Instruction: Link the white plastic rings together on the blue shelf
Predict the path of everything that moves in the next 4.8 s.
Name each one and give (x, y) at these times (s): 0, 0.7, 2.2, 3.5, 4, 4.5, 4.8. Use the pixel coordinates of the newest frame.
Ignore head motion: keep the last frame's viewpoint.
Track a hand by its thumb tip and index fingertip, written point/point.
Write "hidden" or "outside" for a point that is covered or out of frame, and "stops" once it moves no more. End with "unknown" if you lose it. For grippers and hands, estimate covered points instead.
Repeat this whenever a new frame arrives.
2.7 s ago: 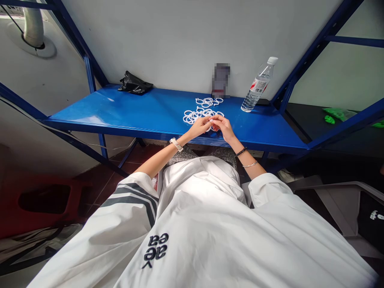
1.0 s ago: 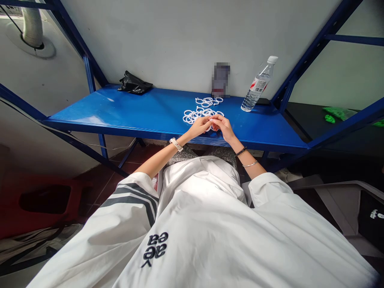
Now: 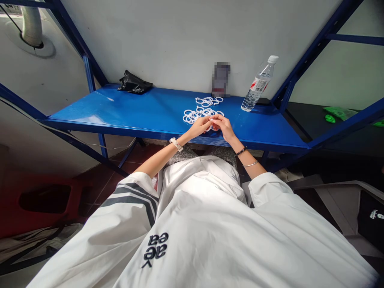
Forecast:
left hand: (216, 119)/(214, 126) (220, 126)/(211, 125) (217, 118)/(209, 122) (218, 122)/(211, 116) (219, 123)/(212, 115) (218, 123)/(212, 113) (218, 123)/(211, 116)

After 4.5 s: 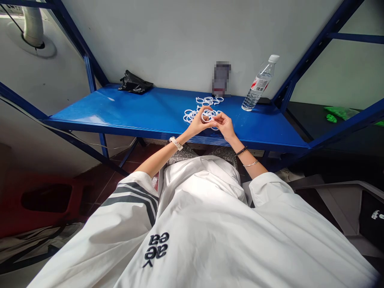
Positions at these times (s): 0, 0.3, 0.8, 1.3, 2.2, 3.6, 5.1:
left hand: (219, 123)/(213, 113) (218, 122)/(211, 116) (217, 118)/(213, 116) (218, 119)/(214, 120) (217, 119)/(212, 122) (206, 120)/(204, 115) (211, 119)/(207, 116)
right hand: (208, 121)/(215, 120) (209, 121)/(214, 121) (213, 117)/(214, 118) (213, 117)/(214, 119) (213, 117)/(216, 121) (218, 106)/(213, 102) (212, 115)/(213, 116)

